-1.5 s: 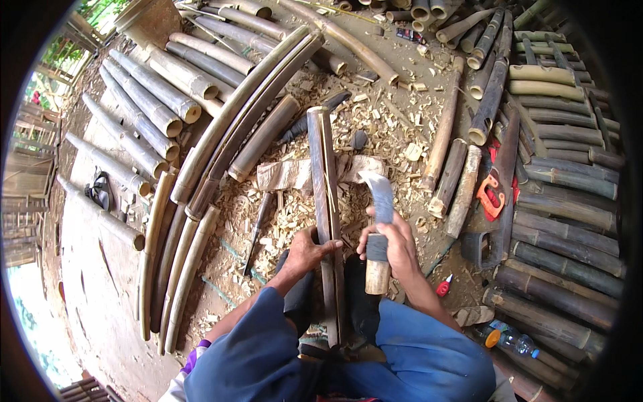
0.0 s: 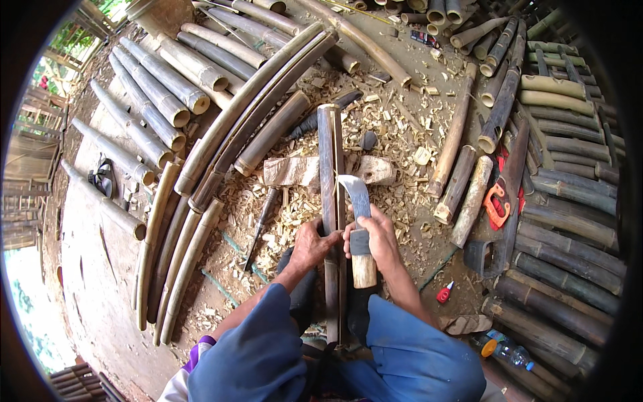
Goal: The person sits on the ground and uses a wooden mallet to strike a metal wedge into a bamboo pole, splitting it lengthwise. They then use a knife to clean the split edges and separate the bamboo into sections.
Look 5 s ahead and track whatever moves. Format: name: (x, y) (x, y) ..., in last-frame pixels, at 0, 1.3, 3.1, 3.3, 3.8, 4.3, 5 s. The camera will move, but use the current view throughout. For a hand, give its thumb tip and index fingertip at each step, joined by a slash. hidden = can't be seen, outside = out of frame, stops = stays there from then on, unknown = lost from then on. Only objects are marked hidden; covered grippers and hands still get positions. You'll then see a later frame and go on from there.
curved knife with wooden handle: (361, 229) (367, 235) (356, 157) (373, 227) (367, 242) (363, 251) (363, 189)
right hand: (361, 219)/(353, 214) (364, 236)/(359, 212) (354, 144)/(354, 129) (372, 210)/(364, 202) (367, 226)/(359, 219) (363, 238)/(355, 233) (362, 169)/(353, 169)

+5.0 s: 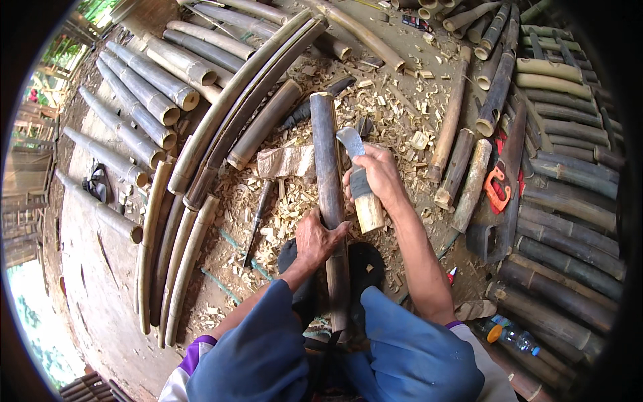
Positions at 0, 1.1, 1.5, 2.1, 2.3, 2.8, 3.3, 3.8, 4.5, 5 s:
dark slotted bamboo pole: (332, 206) (331, 208) (333, 209) (348, 54) (321, 128) (329, 173) stops
curved knife with wooden handle: (360, 176) (357, 235) (346, 171) (464, 222) (454, 237) (387, 247) (365, 273) (365, 271) (359, 205) (355, 203)
left hand: (348, 225)/(325, 219) (342, 236)/(328, 219) (345, 244)/(325, 235) (339, 75)/(342, 47) (321, 117)/(330, 112) (316, 186)/(326, 156) (343, 245)/(330, 231) stops
right hand: (357, 155)/(348, 155) (352, 229)/(352, 210) (339, 141)/(338, 150) (473, 207)/(466, 199) (462, 224)/(456, 219) (388, 231)/(376, 222) (364, 261)/(353, 256) (364, 257)/(354, 255) (354, 185)/(344, 186) (350, 186)/(342, 189)

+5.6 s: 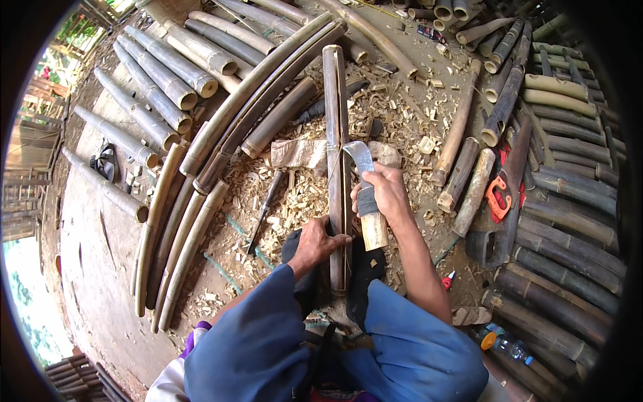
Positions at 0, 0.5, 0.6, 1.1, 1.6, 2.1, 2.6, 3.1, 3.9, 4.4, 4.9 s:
curved knife with wooden handle: (367, 192) (362, 172) (362, 160) (359, 83) (372, 209) (371, 264) (364, 264) (366, 242) (365, 247) (366, 245) (363, 192)
left hand: (348, 240)/(336, 227) (350, 239)/(336, 228) (351, 240)/(337, 228) (349, 240)/(337, 228) (348, 240)/(340, 222) (353, 233)/(341, 218) (348, 231)/(332, 221) (356, 233)/(334, 223) (347, 227)/(337, 212) (352, 227)/(335, 218) (357, 227)/(334, 220)
right hand: (366, 172)/(359, 174) (361, 153)/(353, 151) (362, 140)/(352, 137) (354, 63)/(351, 66) (362, 222)/(362, 198) (364, 269)/(371, 235) (354, 263)/(363, 231) (357, 244)/(366, 215) (356, 253)/(363, 225) (357, 249)/(365, 220) (355, 191)/(366, 170)

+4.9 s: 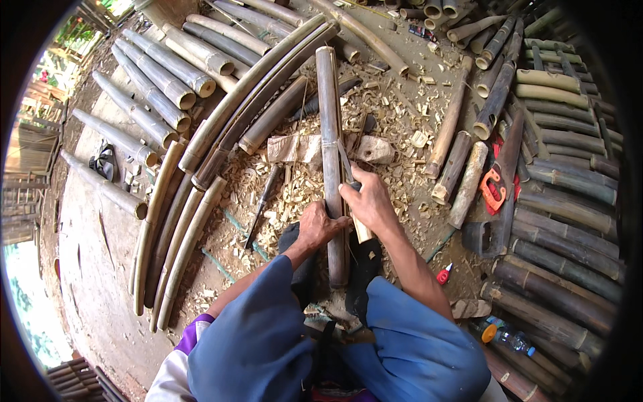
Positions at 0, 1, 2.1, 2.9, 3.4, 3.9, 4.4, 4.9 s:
dark slotted bamboo pole: (332, 166) (329, 184) stops
curved knife with wooden handle: (353, 184) (351, 213) (344, 171) (350, 129) (357, 223) (353, 204) (353, 192) (348, 178)
left hand: (349, 221)/(325, 215) (342, 212)/(322, 201) (341, 211)/(323, 205) (336, 214)/(327, 204) (339, 214)/(333, 201) (337, 214)/(329, 201) stops
right hand: (344, 184)/(355, 163) (342, 219)/(349, 192) (336, 166)/(344, 147) (344, 121)/(339, 115) (351, 220)/(347, 204) (347, 198)/(343, 192) (348, 182)/(344, 180) (343, 166)/(338, 165)

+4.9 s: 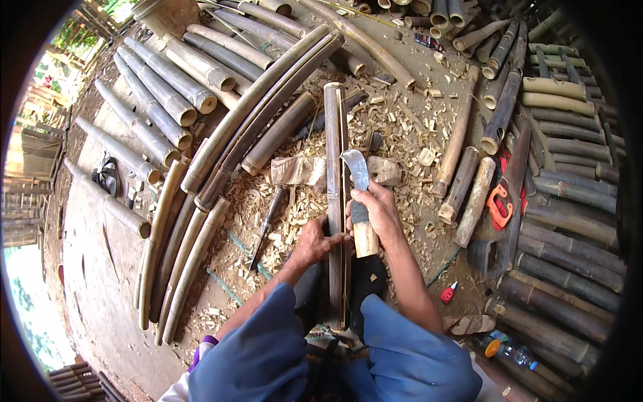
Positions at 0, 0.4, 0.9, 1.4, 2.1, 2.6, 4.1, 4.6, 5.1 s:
curved knife with wooden handle: (360, 202) (364, 119) (368, 245) (364, 238) (362, 224) (357, 171) (366, 212) (381, 165) (367, 267)
left hand: (346, 237)/(338, 223) (350, 237)/(342, 222) (344, 240)/(342, 228) (347, 239)/(344, 226) (348, 241)/(345, 226) (350, 239)/(343, 226) (351, 238)/(334, 226) (346, 226)/(341, 213) (345, 261)/(331, 228)
right hand: (355, 190)/(350, 188) (355, 108)/(355, 110) (356, 250)/(361, 225) (352, 242)/(357, 221) (353, 225)/(358, 207) (347, 172)/(353, 162) (357, 203)/(356, 198) (370, 159)/(368, 140) (359, 276)/(362, 247)

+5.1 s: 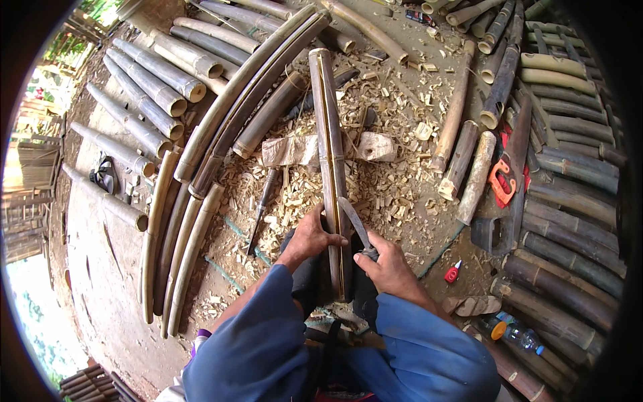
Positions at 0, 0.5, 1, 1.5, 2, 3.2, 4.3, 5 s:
dark slotted bamboo pole: (333, 171) (341, 171) (335, 175) (337, 168) (335, 178) (338, 168) (388, 134) (470, 146)
curved knife with wooden handle: (368, 247) (370, 246) (360, 196) (368, 247) (365, 224) (408, 230) (441, 223) (441, 223)
left hand: (345, 242)/(330, 208) (350, 242)/(341, 220) (349, 243)/(335, 217) (357, 233)/(332, 218) (345, 247)/(338, 226) (352, 229)/(345, 211) (401, 201)/(368, 156) (350, 205)/(348, 199)
right hand: (359, 257)/(362, 226) (358, 250)/(363, 222) (350, 194)/(357, 190) (360, 247)/(359, 238) (356, 227)/(363, 220) (400, 242)/(423, 219) (356, 232)/(377, 194) (430, 198)/(449, 179)

